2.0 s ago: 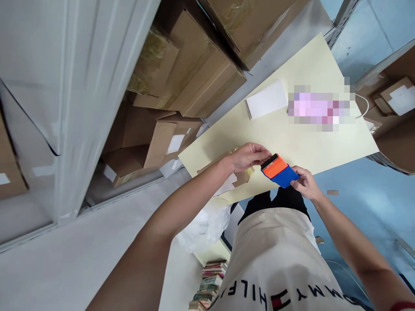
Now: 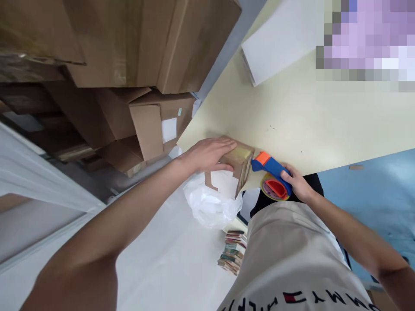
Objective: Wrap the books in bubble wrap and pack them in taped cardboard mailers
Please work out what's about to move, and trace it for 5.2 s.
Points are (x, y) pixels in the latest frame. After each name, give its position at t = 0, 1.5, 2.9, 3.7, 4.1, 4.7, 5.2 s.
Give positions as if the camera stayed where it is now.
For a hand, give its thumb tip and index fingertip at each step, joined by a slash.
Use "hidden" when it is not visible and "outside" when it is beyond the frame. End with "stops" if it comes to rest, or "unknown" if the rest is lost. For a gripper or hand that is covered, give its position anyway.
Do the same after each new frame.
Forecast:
blue and orange tape dispenser: (272, 175) (263, 164) (245, 138) (266, 161) (263, 165) (259, 171) (253, 197)
small cardboard mailer: (228, 168) (212, 167) (216, 166) (214, 159) (207, 165) (213, 164) (197, 184)
left hand: (234, 169)/(238, 146) (210, 152)/(190, 141) (230, 164)/(204, 139) (223, 157)/(192, 143) (242, 170)/(210, 138) (245, 169)/(213, 136) (202, 177)/(178, 154)
right hand: (280, 172)/(273, 169) (269, 176)/(265, 143) (251, 148)/(237, 120) (268, 173)/(268, 142) unknown

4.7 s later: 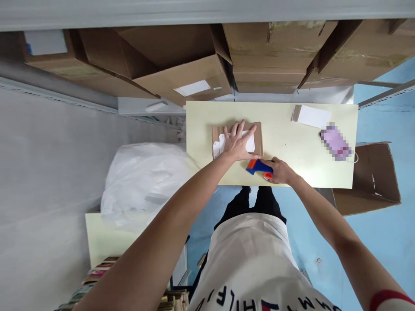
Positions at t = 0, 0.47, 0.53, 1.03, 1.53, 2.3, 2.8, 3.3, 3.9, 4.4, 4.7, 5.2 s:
blue and orange tape dispenser: (261, 168) (274, 172) (277, 167) (292, 130) outside outside stops
small cardboard mailer: (237, 142) (234, 143) (234, 143) (234, 143) (234, 143) (234, 143) (238, 148) (255, 165) (254, 156) stops
left hand: (259, 159)/(254, 126) (249, 140)/(238, 115) (244, 141)/(235, 121) (311, 138)/(284, 124) outside (216, 132)/(199, 113) (223, 161)/(221, 149) (236, 157)/(232, 167) (235, 154)/(233, 159) (241, 149)/(232, 136) (277, 132)/(274, 123) (297, 123)/(290, 123)
right hand: (266, 178)/(259, 161) (284, 181)/(281, 158) (288, 180)/(287, 154) (296, 170)/(303, 157) outside (292, 136)/(299, 113) (256, 162)/(256, 151) (277, 159)/(279, 166) (274, 151)/(276, 154) (294, 146)/(293, 142) (309, 128)/(312, 117) (307, 131)/(300, 128)

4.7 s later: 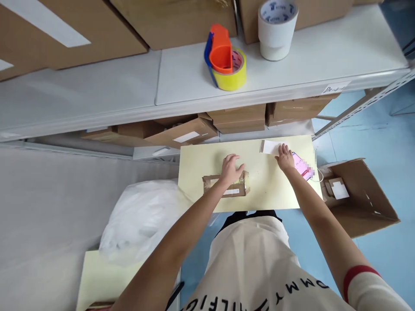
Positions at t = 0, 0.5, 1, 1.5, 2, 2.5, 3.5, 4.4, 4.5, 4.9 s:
white adhesive label: (272, 148) (273, 148) (273, 147) (264, 143) (247, 141) (249, 152) (247, 157) (180, 225) (180, 223) (192, 212)
left hand: (242, 165)/(240, 158) (263, 155)/(260, 155) (266, 155)/(263, 145) (257, 146)/(257, 146) (244, 140)/(231, 124) (257, 141)/(257, 146) (239, 163)/(237, 157) (160, 235)/(180, 224) (160, 235)/(180, 225) (174, 231)/(190, 222)
right hand: (276, 157)/(277, 147) (275, 160)/(270, 157) (272, 156)/(275, 158) (265, 146)/(275, 130) (262, 140)/(260, 144) (261, 142)/(259, 147) (255, 152)/(259, 143) (184, 227)/(181, 222) (185, 227)/(182, 222) (197, 222)/(194, 216)

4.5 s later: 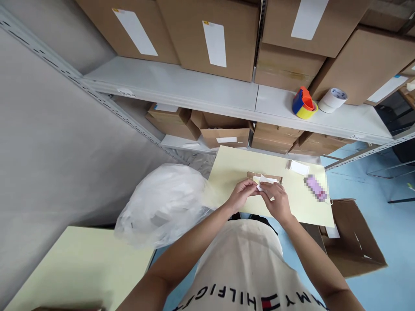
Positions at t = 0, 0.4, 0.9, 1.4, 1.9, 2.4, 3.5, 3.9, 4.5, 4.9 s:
white adhesive label: (264, 184) (274, 178) (277, 188) (263, 180) (250, 173) (258, 164) (273, 175) (267, 193) (264, 186) (264, 187)
white label backing paper: hidden hidden hidden hidden (228, 169) (181, 137) hidden hidden hidden hidden
left hand: (259, 184)/(258, 188) (272, 182)/(268, 187) (280, 187)/(276, 192) (270, 184)/(265, 190) (217, 162)/(213, 164) (204, 142)/(200, 140) (262, 171)/(259, 175) (255, 191)/(250, 187) (252, 186)/(250, 181) (252, 186)/(249, 180)
right hand: (261, 191)/(257, 188) (271, 189)/(266, 185) (277, 191)/(276, 190) (269, 184)/(269, 188) (260, 170)/(263, 175) (263, 165)/(266, 171) (287, 176)/(284, 175) (279, 191)/(276, 193) (276, 187)/(273, 187) (273, 189)/(271, 187)

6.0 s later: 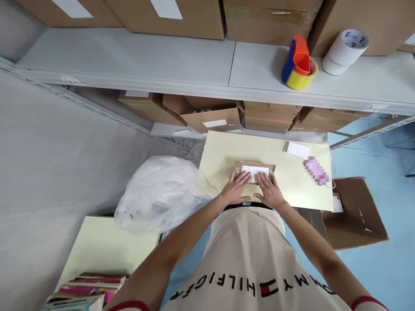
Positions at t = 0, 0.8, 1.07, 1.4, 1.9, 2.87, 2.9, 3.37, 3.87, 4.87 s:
small cardboard mailer: (255, 173) (255, 173) (255, 174) (256, 175) (250, 181) (248, 182) (247, 183) (308, 206) (391, 248) (336, 231)
white adhesive label: (255, 174) (255, 174) (256, 176) (256, 175) (250, 183) (248, 184) (247, 184) (309, 206) (387, 249) (338, 232)
left hand: (251, 196)/(254, 176) (241, 190)/(244, 176) (237, 177)/(229, 163) (245, 170)/(235, 164) (239, 173)/(234, 173) (237, 174)/(234, 171) (237, 173)/(235, 171) (292, 179)/(288, 178) (370, 225)/(361, 214) (236, 192)/(234, 187)
right hand: (256, 191)/(257, 174) (261, 197)/(260, 181) (263, 189)/(271, 177) (265, 180)/(274, 173) (262, 186)/(270, 182) (263, 182)/(269, 178) (264, 182)/(269, 178) (331, 218)/(324, 211) (382, 265)/(383, 264) (258, 188)/(257, 183)

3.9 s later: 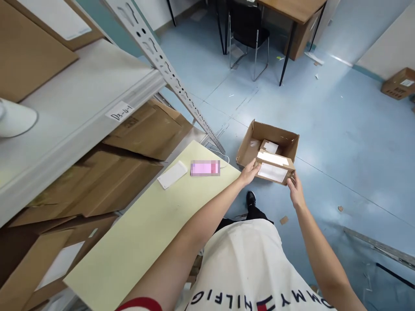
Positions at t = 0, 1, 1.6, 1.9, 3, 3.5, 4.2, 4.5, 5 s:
small cardboard mailer: (274, 168) (269, 154) stops
white adhesive label: (272, 173) (270, 153) stops
left hand: (260, 164)/(256, 159) outside/(134, 304) outside outside unknown
right hand: (286, 178)/(292, 170) (125, 299)/(140, 277) outside outside outside outside outside outside outside

